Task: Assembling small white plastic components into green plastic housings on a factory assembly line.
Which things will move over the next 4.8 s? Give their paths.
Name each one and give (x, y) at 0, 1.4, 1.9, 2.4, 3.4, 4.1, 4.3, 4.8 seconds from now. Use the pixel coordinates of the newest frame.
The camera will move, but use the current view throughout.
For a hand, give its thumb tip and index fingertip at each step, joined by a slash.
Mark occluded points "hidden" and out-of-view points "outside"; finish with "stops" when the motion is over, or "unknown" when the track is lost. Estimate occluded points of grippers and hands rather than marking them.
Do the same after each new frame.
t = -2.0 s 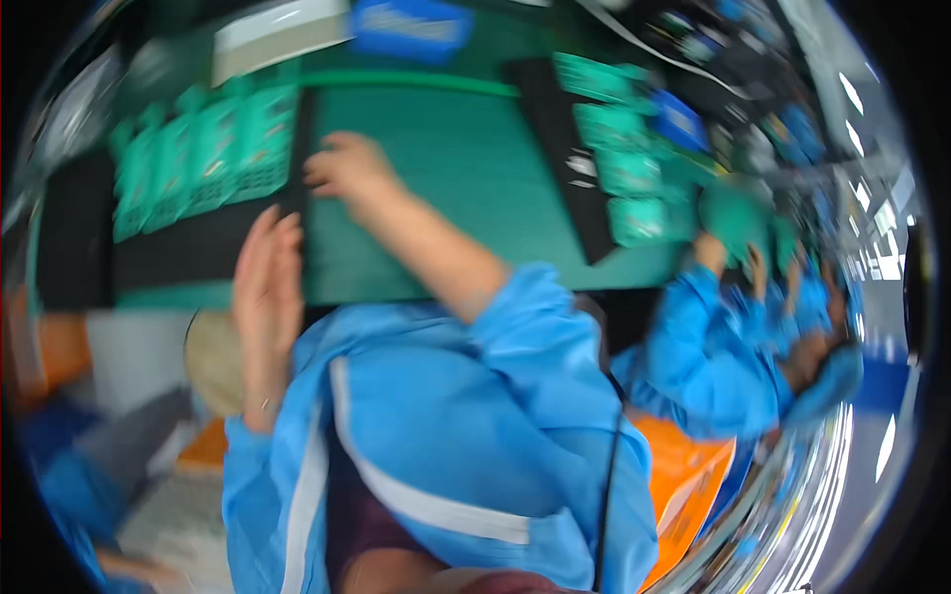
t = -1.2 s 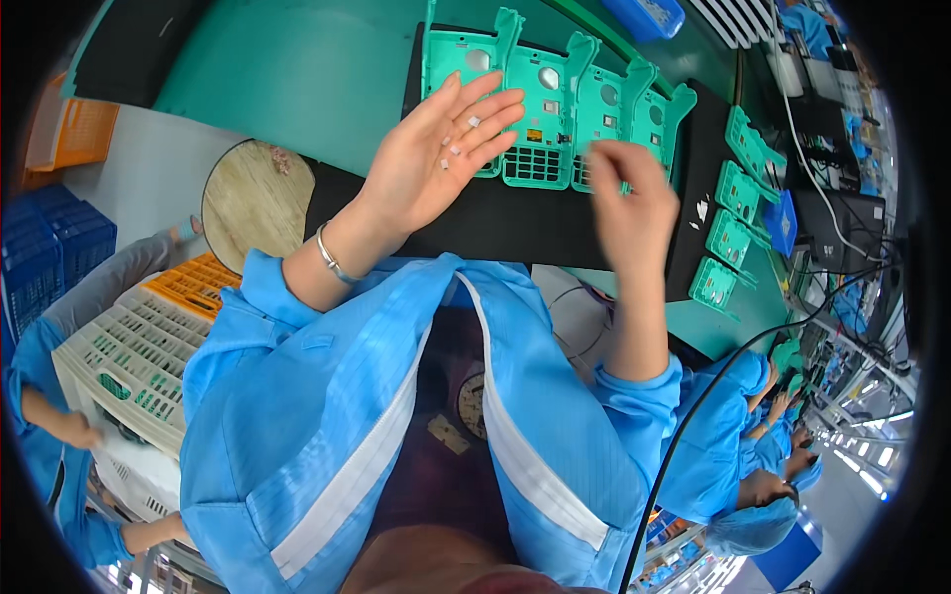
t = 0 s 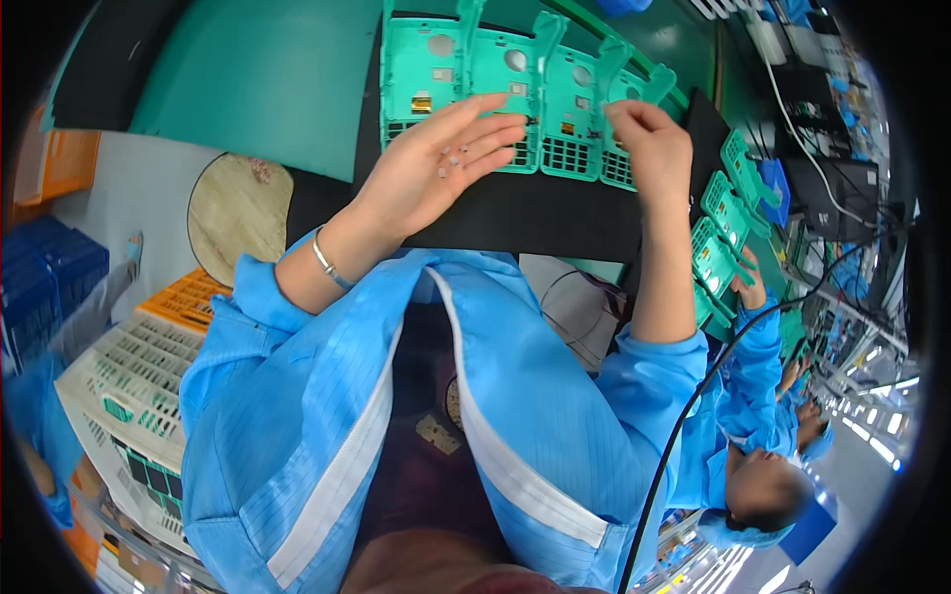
handful of small white plastic components: (450, 160) (443, 176) (437, 152) (449, 159) (425, 169) (412, 156) (400, 151) (406, 149)
left hand: (466, 101)/(505, 102) (475, 129)/(497, 118) (460, 100)/(483, 88) (459, 98)/(491, 82) (452, 120)/(475, 103) (432, 108)/(456, 94) (416, 96)/(442, 77) (375, 73)/(437, 57)
right hand: (610, 113)/(609, 113) (610, 114)/(611, 111) (616, 143)/(606, 113) (483, 157)/(484, 145) (556, 97)/(556, 98) (563, 124)/(553, 100) (568, 128)/(551, 101) (430, 150)/(430, 138)

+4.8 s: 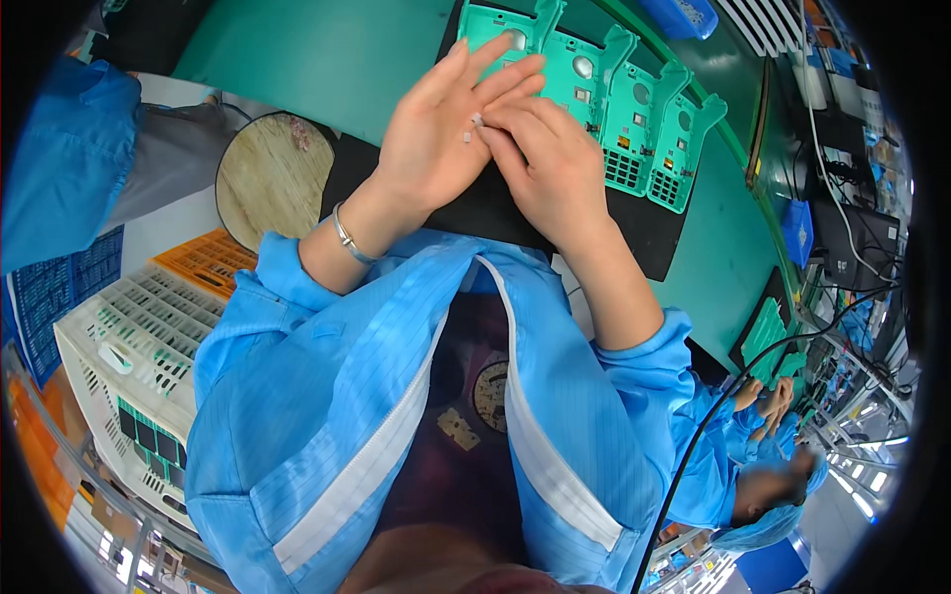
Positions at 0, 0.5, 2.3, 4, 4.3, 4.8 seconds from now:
black foam mat: (557, 181) (557, 181) (557, 181) (557, 181) (557, 181) (502, 151)
green plastic housing: (495, 52) (495, 52) (495, 52) (495, 52) (495, 52) (497, 72)
handful of small white plastic components: (470, 131) (445, 132) (429, 131) hidden hidden hidden
left hand: (453, 48)/(511, 45) (432, 51)/(484, 43) (403, 51)/(459, 34) (422, 79)/(437, 61) (413, 97)/(434, 101) (426, 154)/(426, 170)
right hand: (494, 136)/(497, 124) (564, 87)/(564, 93) (438, 115)/(447, 104) (507, 100)/(480, 71) (513, 75)/(496, 47) (583, 72)/(580, 47)

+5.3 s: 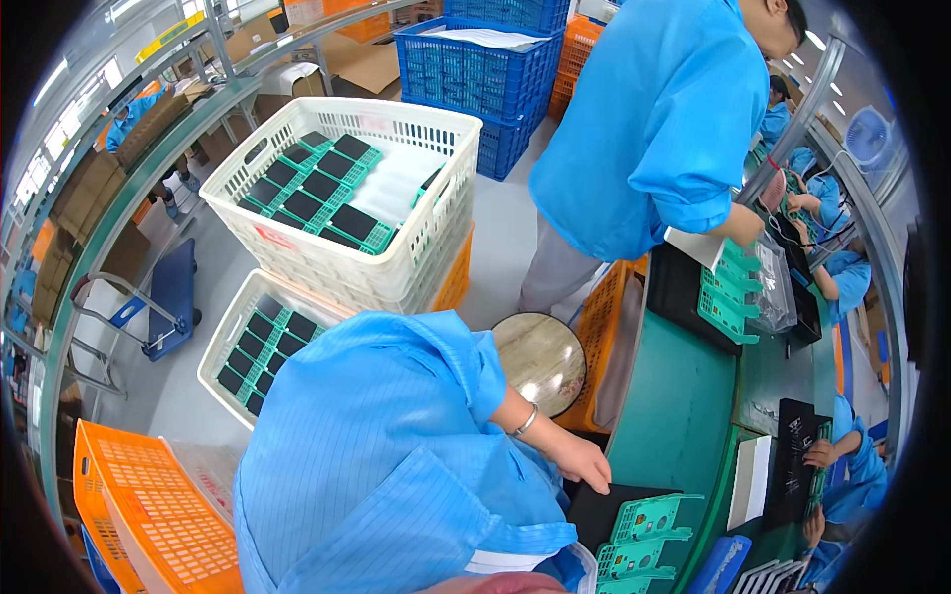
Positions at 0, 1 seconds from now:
left hand: (604, 492)/(598, 494) (647, 586)/(631, 593)
right hand: (619, 591)/(637, 589) outside

